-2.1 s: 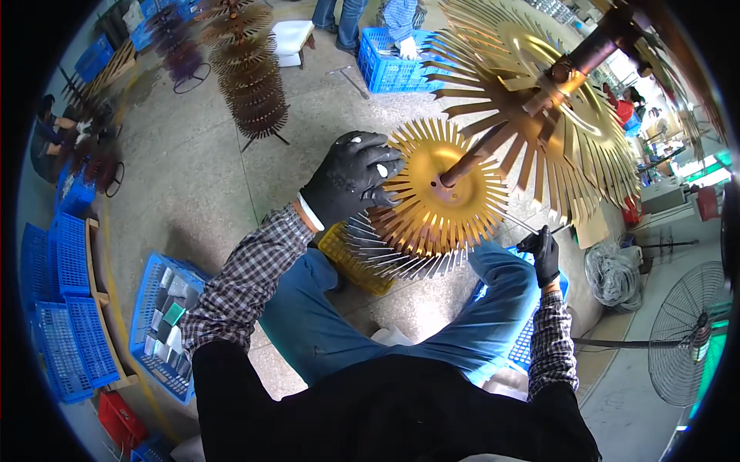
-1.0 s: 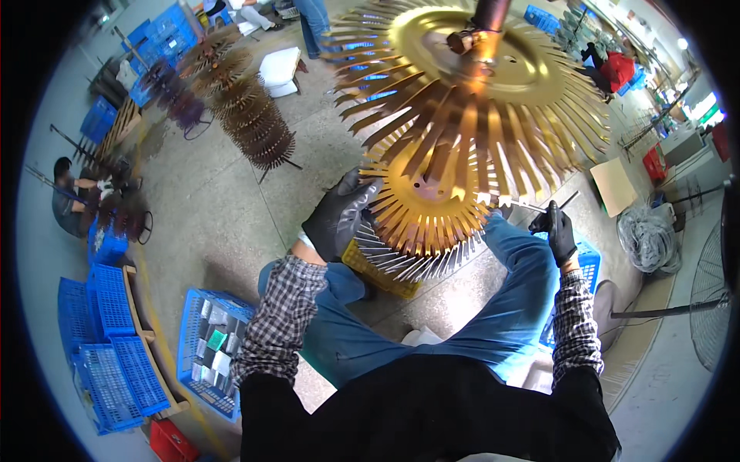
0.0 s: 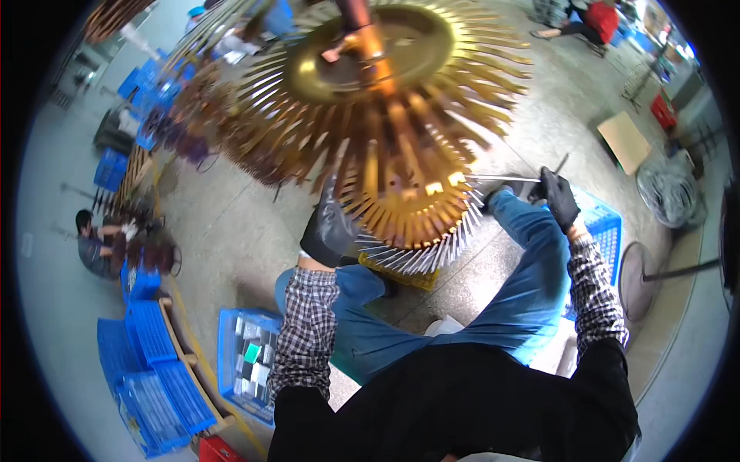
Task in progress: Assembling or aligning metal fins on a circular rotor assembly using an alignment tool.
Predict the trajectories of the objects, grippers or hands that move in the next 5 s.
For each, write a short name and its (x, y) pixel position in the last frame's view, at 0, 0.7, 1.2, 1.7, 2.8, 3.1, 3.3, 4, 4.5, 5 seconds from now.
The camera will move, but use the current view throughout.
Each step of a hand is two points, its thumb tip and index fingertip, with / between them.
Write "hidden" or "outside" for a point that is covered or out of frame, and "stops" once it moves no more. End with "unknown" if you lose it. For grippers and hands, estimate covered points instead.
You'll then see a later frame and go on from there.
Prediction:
small flat metal plate: hidden hidden hidden hidden hidden hidden (577, 288) (483, 277) (509, 210) (474, 202)
small golden finned disc: (405, 188) (406, 180) (402, 182) (398, 178) stops
left hand: (347, 210)/(342, 182) (341, 190)/(352, 182) (350, 190)/(360, 178) (356, 195)/(357, 172) (286, 217)/(276, 187) (281, 219)/(270, 192) (289, 215)/(277, 189) (463, 295)/(472, 292) (486, 290)/(495, 284) (421, 252)/(434, 231)
right hand: (544, 167)/(535, 191) (543, 164)/(536, 187) (540, 160)/(537, 187) (543, 158)/(521, 179) (541, 263)/(544, 262) (552, 275)/(550, 275) (583, 285)/(581, 285) (518, 273)/(513, 268) (518, 223)/(512, 231) (485, 212)/(484, 219)

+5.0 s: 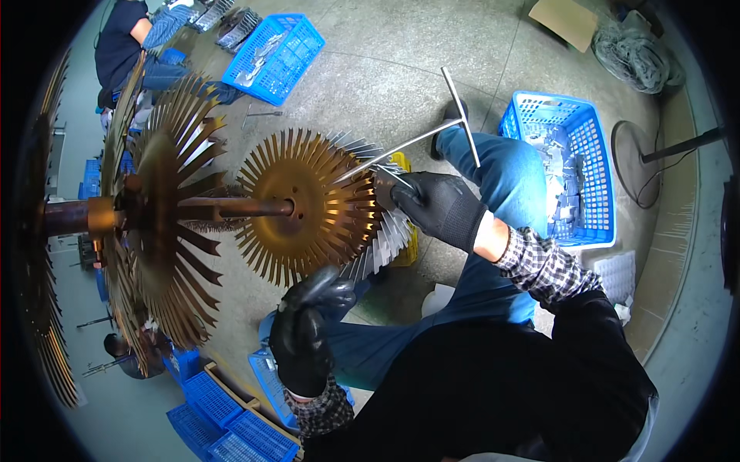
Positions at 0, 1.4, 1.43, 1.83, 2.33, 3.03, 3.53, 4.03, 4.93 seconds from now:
small golden finned disc: (296, 207) (300, 205) (300, 205) (301, 204) (303, 201) (311, 199) (303, 201) (324, 189) (323, 188)
left hand: (315, 309)/(328, 272) (378, 219)/(351, 177) (374, 218)/(351, 176) (378, 212)/(350, 176) (368, 211)/(352, 180) (362, 213)/(355, 178) (369, 221)/(345, 177) (272, 268)/(248, 243) (287, 250)/(275, 234)
right hand: (404, 197)/(411, 200) (395, 204)/(396, 193) (395, 204)/(396, 193) (393, 202)/(395, 192) (393, 201)/(394, 191) (394, 201)/(389, 184) (392, 204)/(384, 181) (462, 117)/(449, 116) (454, 90)/(448, 117)

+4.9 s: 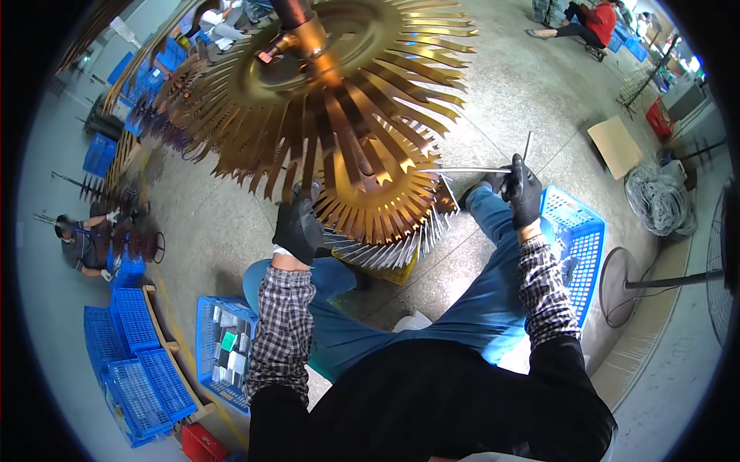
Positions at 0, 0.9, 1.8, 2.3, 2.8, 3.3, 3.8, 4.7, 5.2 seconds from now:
steel T-handle wrench: (478, 170) (484, 169) (489, 166) (489, 166) (488, 162) (491, 163) (488, 158) (492, 159) (503, 165)
small golden finned disc: (373, 178) (374, 175) (380, 177) (375, 169) (375, 169) (380, 169) (381, 166) (382, 169) (393, 173)
left hand: (321, 209)/(318, 189) (329, 204)/(328, 184) (336, 204)/(335, 178) (333, 204)/(332, 175) (303, 173)/(315, 157) (327, 160)/(327, 144) (325, 147)/(326, 147) (331, 143)/(332, 156) (328, 147)/(334, 154)
right hand: (522, 159)/(506, 176) (525, 153)/(507, 180) (523, 152)/(510, 179) (520, 155)/(506, 182) (520, 151)/(507, 178) (522, 150)/(510, 178) (522, 146)/(510, 172) (522, 143)/(521, 167) (526, 155)/(521, 180)

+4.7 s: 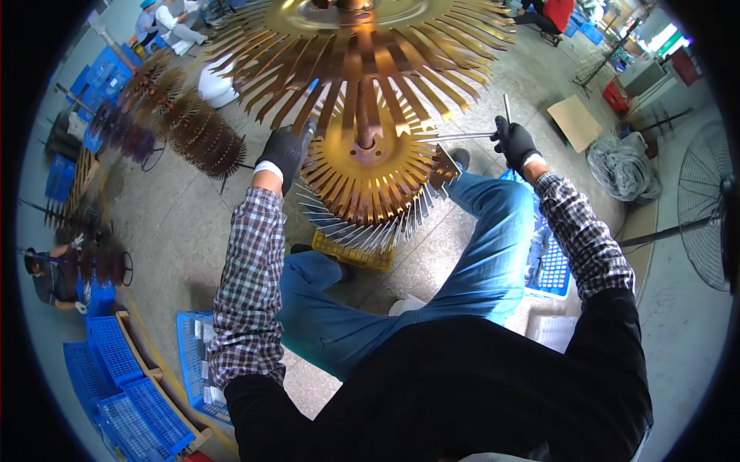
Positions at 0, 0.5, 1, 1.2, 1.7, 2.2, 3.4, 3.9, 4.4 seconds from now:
small golden finned disc: (367, 150) (379, 152) (375, 152) (370, 154) (350, 153) (333, 154) (358, 147) (357, 146) (369, 143)
left hand: (317, 124)/(316, 139) (316, 127)/(320, 136) (312, 136)/(311, 138) (298, 162)/(301, 144) (284, 153)/(289, 129) (271, 146)/(271, 128) (309, 173)/(316, 155) (306, 177)/(311, 160) (272, 201)/(286, 186)
right hand: (499, 119)/(498, 141) (503, 130)/(500, 153) (498, 139)/(501, 161) (497, 139)/(499, 161) (505, 134)/(500, 146) (497, 134)/(488, 143) (499, 128)/(489, 139) (499, 124)/(487, 136) (500, 119)/(489, 134)

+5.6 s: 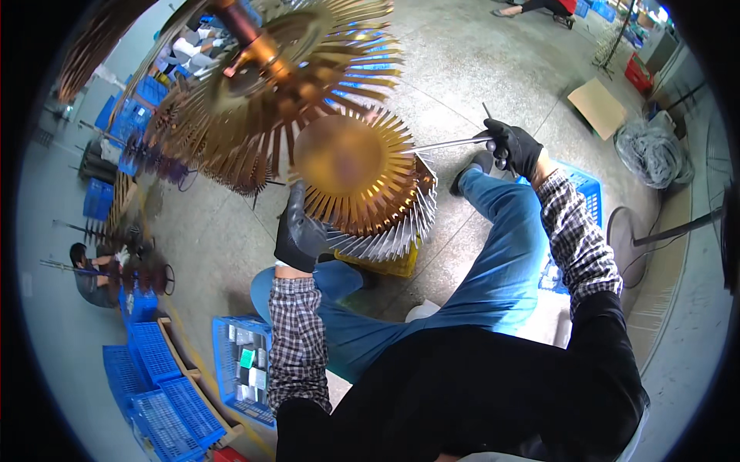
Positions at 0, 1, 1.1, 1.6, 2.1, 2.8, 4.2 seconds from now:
left hand: (313, 200)/(317, 181) (309, 203)/(314, 189) (312, 204)/(313, 189) (304, 203)/(313, 190) (319, 209)/(313, 188) (328, 236)/(362, 214) (419, 215)/(422, 206)
right hand: (495, 122)/(483, 136) (491, 122)/(479, 142) (490, 123)/(479, 142) (492, 134)/(481, 149) (495, 140)/(485, 148) (431, 188)/(427, 158) (436, 184)/(427, 153)

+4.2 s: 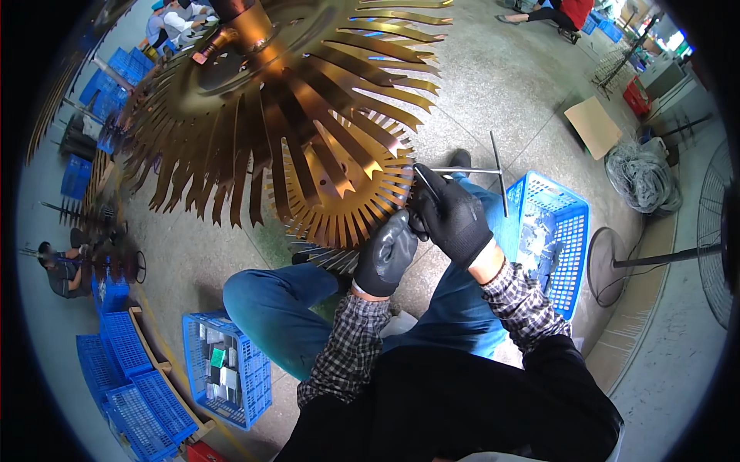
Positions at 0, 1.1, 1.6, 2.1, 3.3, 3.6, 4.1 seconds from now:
left hand: (405, 231)/(409, 222) (424, 278)/(424, 253) (398, 204)/(399, 170) (391, 207)/(401, 171) (270, 224)/(263, 198) (281, 210)/(280, 189) (289, 206)/(304, 195)
right hand: (430, 203)/(424, 169) (427, 201)/(425, 175) (420, 202)/(420, 174) (419, 200)/(419, 174) (561, 223)/(556, 213) (527, 168)/(513, 156) (507, 142)/(487, 158)

